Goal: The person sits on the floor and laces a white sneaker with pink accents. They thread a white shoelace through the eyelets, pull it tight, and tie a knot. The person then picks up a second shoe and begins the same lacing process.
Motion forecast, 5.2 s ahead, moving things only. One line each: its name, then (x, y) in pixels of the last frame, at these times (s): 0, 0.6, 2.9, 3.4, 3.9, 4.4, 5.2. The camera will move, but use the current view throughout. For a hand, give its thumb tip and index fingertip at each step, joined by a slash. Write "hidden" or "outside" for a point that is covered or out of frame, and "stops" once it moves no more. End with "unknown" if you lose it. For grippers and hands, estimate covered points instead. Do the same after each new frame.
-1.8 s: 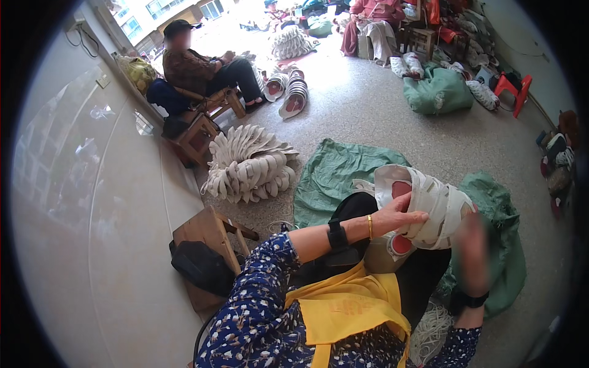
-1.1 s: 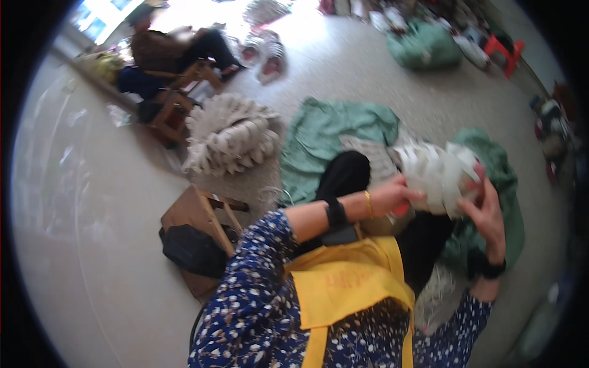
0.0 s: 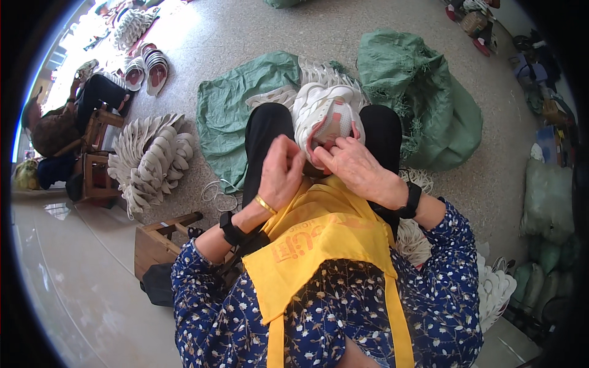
white shoelace: hidden hidden hidden hidden (439, 195) (436, 134) (388, 144)
left hand: (303, 154)/(296, 153) (317, 103)/(303, 104) (308, 122)/(305, 121) (302, 122)/(299, 120) (302, 118)/(299, 119) (394, 143)/(401, 123) (325, 133)/(320, 141)
right hand: (329, 165)/(323, 156) (333, 173)/(329, 169) (401, 261)/(403, 263) (393, 211)/(399, 209) (444, 193)/(439, 194) (435, 138)/(428, 136) (455, 149)/(451, 150)

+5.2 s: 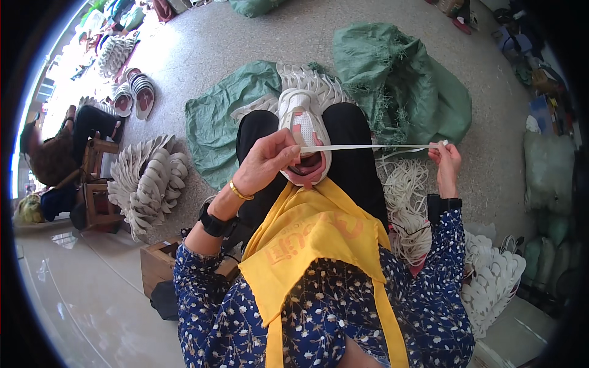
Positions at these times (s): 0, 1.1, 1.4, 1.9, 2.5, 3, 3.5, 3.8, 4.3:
white shoelace: (368, 146) (364, 146) (365, 146) (350, 145) (355, 145) (323, 116) (315, 116) (313, 114) (309, 117)
left hand: (298, 146)/(296, 154) (292, 141)/(285, 137) (292, 144)/(286, 142) (293, 145)/(284, 145) (295, 147)/(286, 145) (300, 123)/(289, 121) stops
right hand: (441, 140)/(438, 141) (322, 153)/(319, 149) (323, 158)/(320, 153) (313, 171)/(307, 164) (319, 166)/(314, 159) (328, 117)/(326, 118) (320, 117)/(320, 115) stops

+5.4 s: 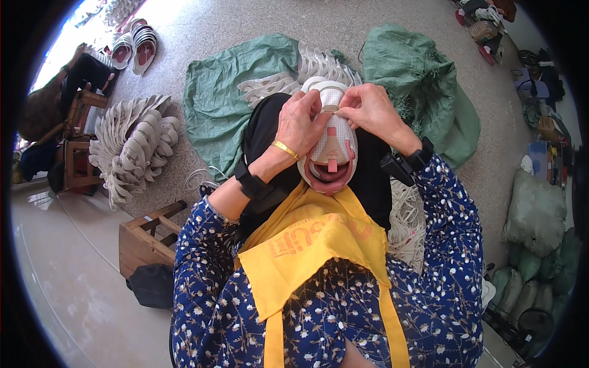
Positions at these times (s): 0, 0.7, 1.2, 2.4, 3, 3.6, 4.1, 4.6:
left hand: (329, 113)/(316, 109) (318, 115)/(312, 111) (319, 113)/(319, 108) (287, 105)/(283, 105) (281, 114)/(280, 109) (263, 123)/(263, 121) (162, 131)/(162, 130) (121, 162)/(120, 158)
right hand: (343, 108)/(343, 109) (335, 115)/(335, 107) (336, 113)/(339, 107) (363, 125)/(361, 116) (362, 120)/(361, 117) (360, 123)/(359, 121) (407, 140)/(405, 143) (453, 172)/(450, 169)

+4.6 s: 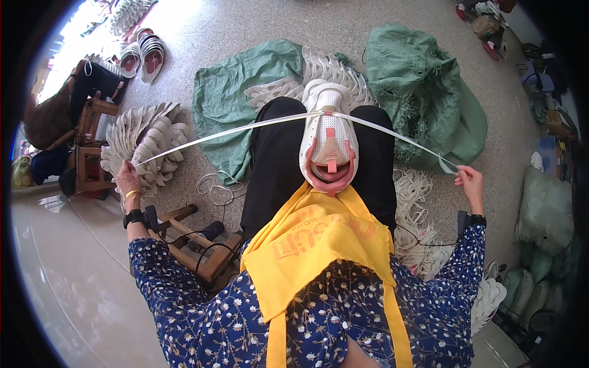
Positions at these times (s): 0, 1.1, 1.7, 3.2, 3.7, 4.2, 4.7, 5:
left hand: (130, 166)/(128, 163) (101, 166)/(101, 167) (93, 164)/(93, 164) (303, 120)/(299, 120) (309, 113)/(308, 114) (307, 113)/(303, 113) (313, 114)/(311, 111) (312, 115)/(305, 113)
right hand: (460, 169)/(456, 166) (488, 185)/(486, 186) (495, 172)/(493, 174) (350, 110)/(348, 96) (342, 114)/(341, 106) stops

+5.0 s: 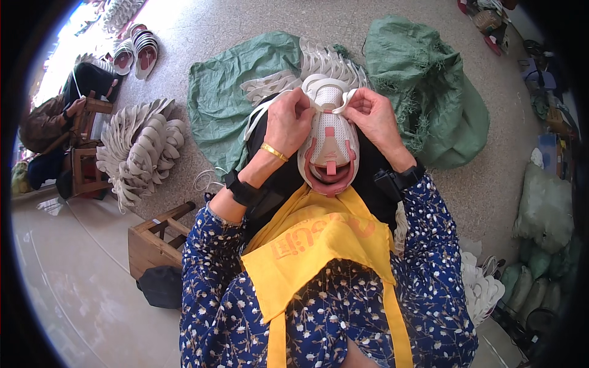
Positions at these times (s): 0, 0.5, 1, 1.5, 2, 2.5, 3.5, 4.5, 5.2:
white shoelace: (328, 110) (329, 109) (336, 110) (339, 112) (343, 115) (345, 111) (327, 110) (320, 110) (343, 133)
left hand: (312, 109)/(305, 107) (312, 109)/(302, 105) (334, 120)/(325, 114) (336, 121)/(332, 113) (342, 122)/(338, 115) (340, 115)/(339, 110) (312, 118)/(309, 100) (314, 117)/(313, 105) (310, 114)/(311, 105)
right hand: (341, 108)/(344, 103) (344, 109)/(349, 106) (342, 124)/(349, 110) (347, 118)/(348, 108) (350, 116)/(350, 111) (349, 114)/(350, 108) (332, 134)/(338, 133) (323, 113)/(325, 113) (382, 198)/(393, 200)

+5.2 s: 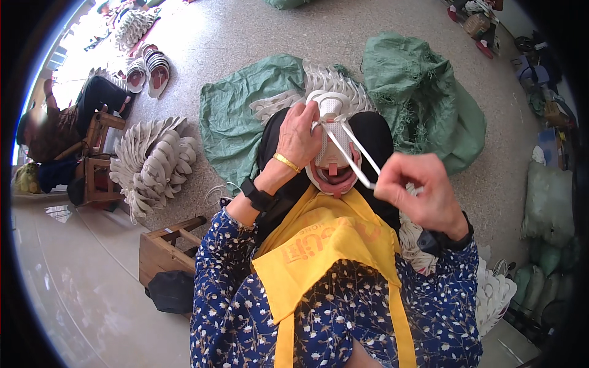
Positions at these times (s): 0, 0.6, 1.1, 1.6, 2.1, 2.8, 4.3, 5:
stack of white and pink sneaker uppers: (331, 144) (342, 149) (342, 149) (342, 149) (335, 146) (334, 146) stops
white shoelace: (342, 138) (359, 132) (357, 129) (355, 131) (340, 118) (342, 110) (346, 129) (330, 123)
left hand: (314, 126)/(315, 117) (350, 124)/(348, 132) (355, 123)/(353, 129) (350, 128)/(344, 125) (340, 135)/(335, 110) (335, 128)/(328, 108) (302, 145)/(289, 138) (241, 147)/(235, 147)
right hand: (379, 188)/(389, 190) (378, 115)/(372, 110) (364, 116)/(357, 113) (356, 114)/(352, 116) (347, 88)/(351, 96) unknown

